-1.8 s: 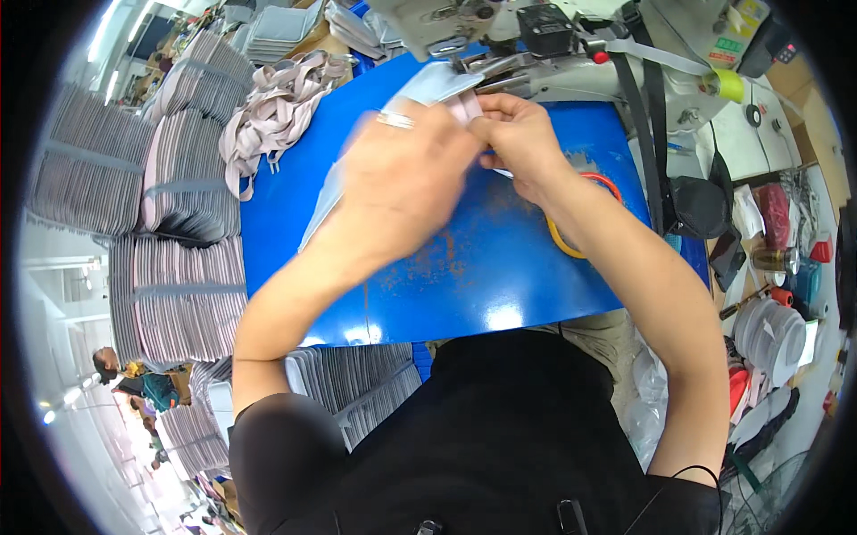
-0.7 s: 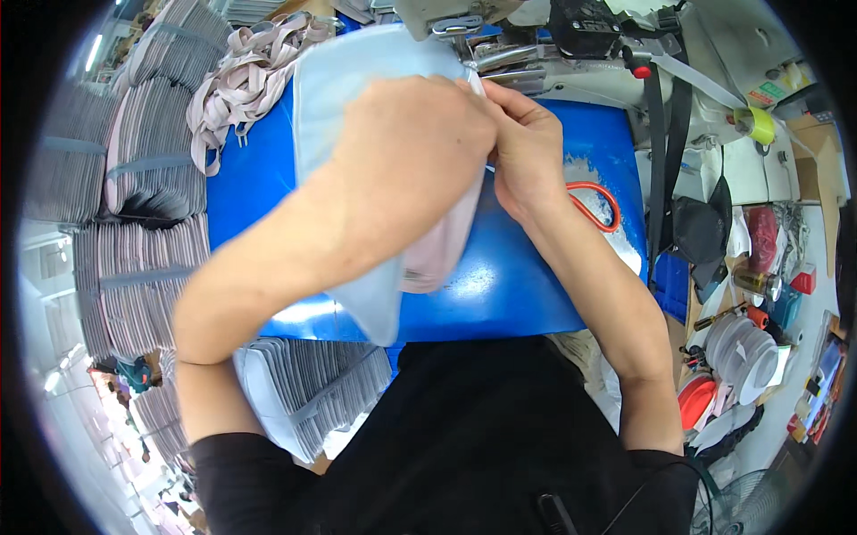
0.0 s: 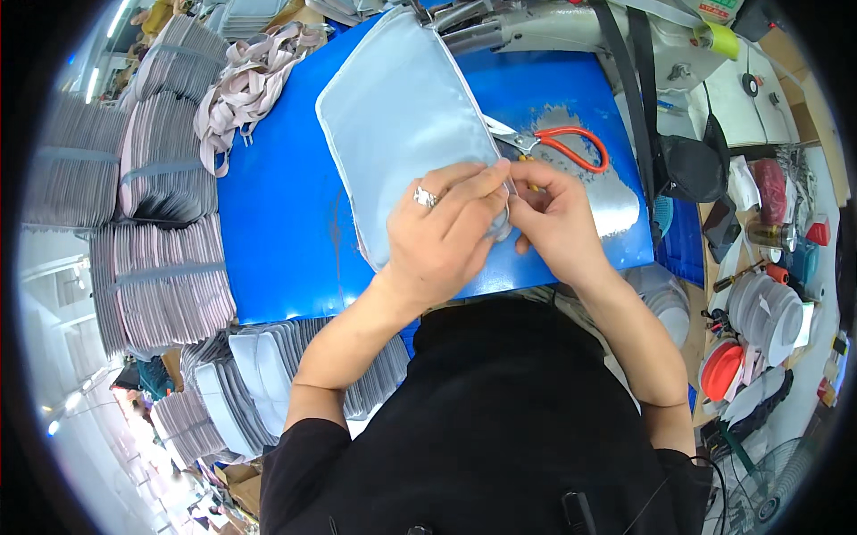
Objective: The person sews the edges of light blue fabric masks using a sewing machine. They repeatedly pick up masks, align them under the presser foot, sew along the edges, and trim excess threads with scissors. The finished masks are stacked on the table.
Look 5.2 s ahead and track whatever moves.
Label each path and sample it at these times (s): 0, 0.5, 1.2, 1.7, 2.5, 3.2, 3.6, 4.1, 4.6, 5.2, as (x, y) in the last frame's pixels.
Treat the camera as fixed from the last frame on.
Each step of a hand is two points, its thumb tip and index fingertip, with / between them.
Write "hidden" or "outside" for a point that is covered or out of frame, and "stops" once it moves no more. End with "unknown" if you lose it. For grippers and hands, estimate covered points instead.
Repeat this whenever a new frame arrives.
light blue fabric pouch with bound edges: (408, 140) (370, 98) (368, 67) (368, 70) (302, 95) (340, 105) (367, 103) (314, 75) (346, 55) (275, 63)
left hand: (485, 217)/(500, 193) (463, 148)/(472, 122) (345, 106)/(378, 50) (329, 89)/(393, 60) (403, 100)/(409, 65) (442, 87)/(437, 60) (444, 144)/(456, 119) (425, 77)/(435, 58) (370, 89)/(413, 39) (374, 69)/(413, 47)
right hand: (500, 198)/(490, 173) (466, 129)/(453, 117) (425, 56)/(428, 55) (445, 83)/(442, 67) (440, 59)/(438, 57) (454, 93)/(451, 75) (472, 126)/(463, 119) (435, 63)/(427, 59) (422, 64)/(427, 57) (432, 65)/(432, 57)

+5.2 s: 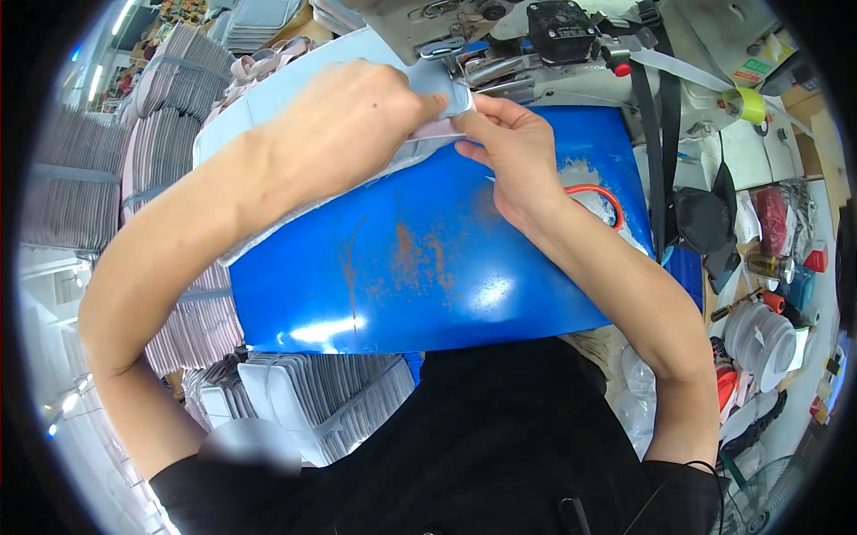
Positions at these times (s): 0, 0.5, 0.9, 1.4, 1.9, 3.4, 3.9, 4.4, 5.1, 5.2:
light blue fabric pouch with bound edges: (288, 107) (285, 140) (309, 161) (349, 192) (438, 215) (406, 189) (406, 190) (386, 157) (374, 123) (366, 131)
left hand: (399, 123)/(441, 99) (422, 122)/(449, 90) (433, 134)/(454, 94) (453, 141)/(454, 97) (446, 138)/(429, 102) (319, 211)/(312, 174) (336, 234)/(316, 195) (322, 188)/(301, 156) (311, 150)/(300, 125) (309, 165)/(297, 138)
right hand: (458, 117)/(456, 104) (459, 105)/(454, 106) (461, 106)/(460, 103) (461, 104)/(460, 103) (476, 120)/(481, 107) (586, 71)/(574, 85) (498, 197)/(494, 164) (497, 145)/(470, 128) unknown

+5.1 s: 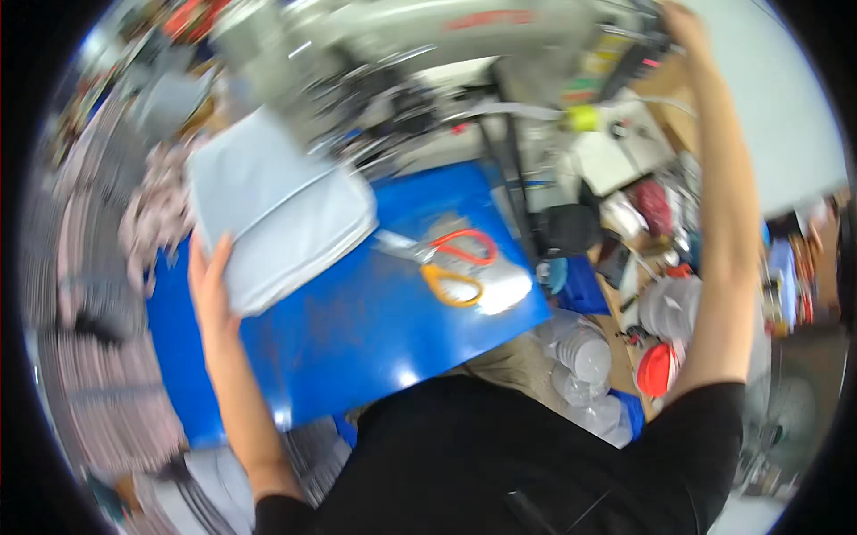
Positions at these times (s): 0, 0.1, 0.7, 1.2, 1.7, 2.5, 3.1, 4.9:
light blue fabric pouch with bound edges: (274, 211) (268, 219) (270, 254) (282, 257) (276, 243) hidden hidden hidden
scissors with red and yellow handles: (428, 257) (428, 257) (423, 257) (386, 242) (384, 228) (385, 239) (389, 242) (403, 235)
left hand: (227, 238)/(214, 216) (226, 252)/(212, 229) (245, 306)/(228, 288) (255, 302)/(239, 285) (244, 282)/(231, 264) (306, 293)/(301, 277) (151, 497)/(142, 495) unknown
right hand: (676, 6)/(686, 5) (660, 11)/(660, 13) (469, 276)/(462, 231) (389, 286)/(389, 234) (381, 258)/(384, 222) (409, 257)/(392, 230) (406, 258)/(391, 234) (289, 376)/(268, 335)

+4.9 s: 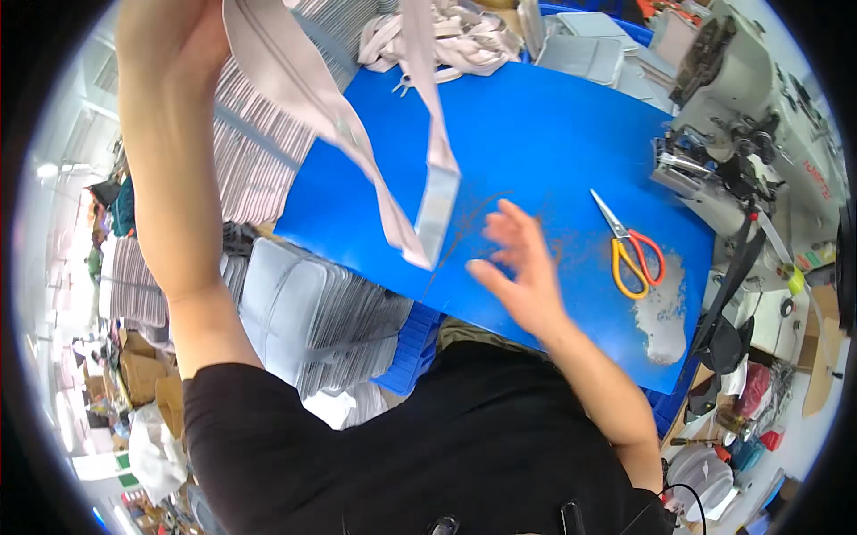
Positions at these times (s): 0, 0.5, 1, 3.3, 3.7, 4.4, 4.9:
pale pink zipper loop: hidden (522, 190) (522, 208) (554, 219) (576, 225) hidden hidden
light blue fabric panel with mesh pocket: hidden (156, 102) (313, 56) (520, 268) (537, 262) (584, 204) (598, 195)
right hand: (483, 261)/(495, 213) (600, 243)/(605, 212) (548, 232)/(545, 205) (566, 276)/(569, 271) (576, 273)/(576, 264) (640, 205)/(630, 197) (657, 189)/(647, 179)

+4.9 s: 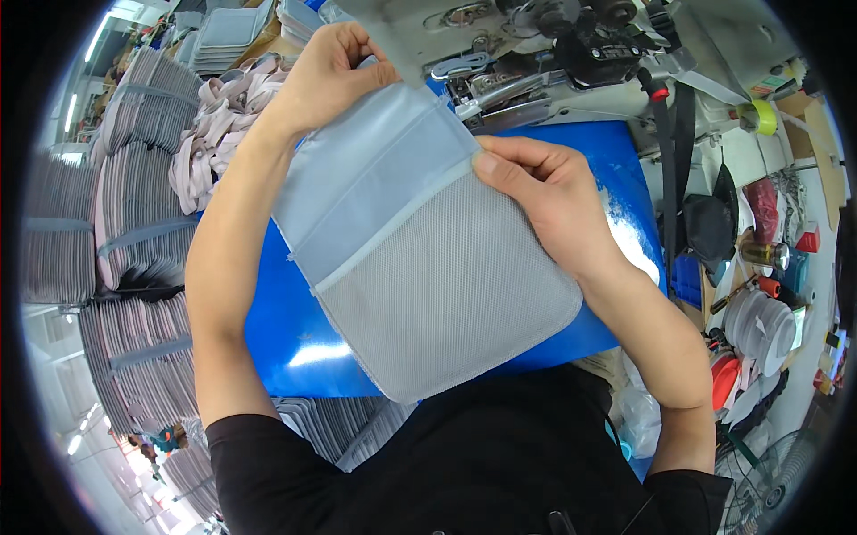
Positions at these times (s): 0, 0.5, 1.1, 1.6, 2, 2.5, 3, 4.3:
pale pink zipper loop: hidden hidden (512, 224) (498, 252) (468, 232) (485, 229) (495, 177) (485, 226)
light blue fabric panel with mesh pocket: (415, 227) (411, 206) (402, 183) (371, 126) (357, 85) (316, 199) (423, 197) (367, 113)
left hand: (405, 72)/(403, 61) (409, 40)/(407, 8) (386, 284)/(447, 223) (357, 215)/(448, 171) (354, 143)/(429, 114) (446, 183)/(464, 129) (424, 283)/(467, 222) (350, 187)/(438, 147)
right hand: (481, 163)/(466, 150) (481, 127)/(469, 135) (496, 162)/(473, 155) (481, 161)/(462, 146) (470, 140)/(455, 134) (471, 146)/(456, 138) (498, 193)/(477, 165) (487, 172)/(466, 139)

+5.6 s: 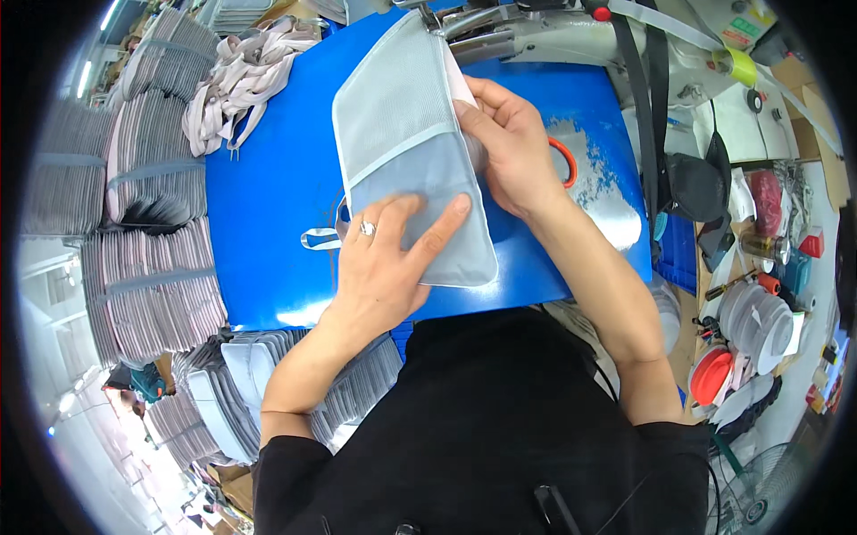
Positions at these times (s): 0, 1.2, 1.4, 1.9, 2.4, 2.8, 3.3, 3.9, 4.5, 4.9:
pale pink zipper loop: (461, 94) (423, 140) (424, 150) (438, 147) (454, 143) (438, 169) (469, 107) (447, 92) (427, 80) (409, 99)
light blue fabric panel with mesh pocket: (408, 150) (376, 32) (382, 36) (368, 140) (382, 110) (380, 98) (365, 120) (353, 73) (370, 47) (353, 123)
left hand: (425, 252)/(468, 202) (364, 63)/(417, 35) (374, 67)/(419, 39) (448, 82)/(447, 52) (397, 187)/(425, 131) (374, 159)/(394, 105) (447, 185)/(476, 153) (442, 115)/(460, 85) (384, 92)/(394, 38) (378, 74)/(417, 53)
right hand: (456, 104)/(440, 87) (444, 71)/(435, 61) (444, 70)/(436, 61) (444, 78)/(436, 68) (472, 177)/(462, 151) (441, 138)/(473, 128) (474, 155)/(463, 137) (450, 88)/(441, 75) (442, 49)/(456, 47) (442, 74)/(444, 61)

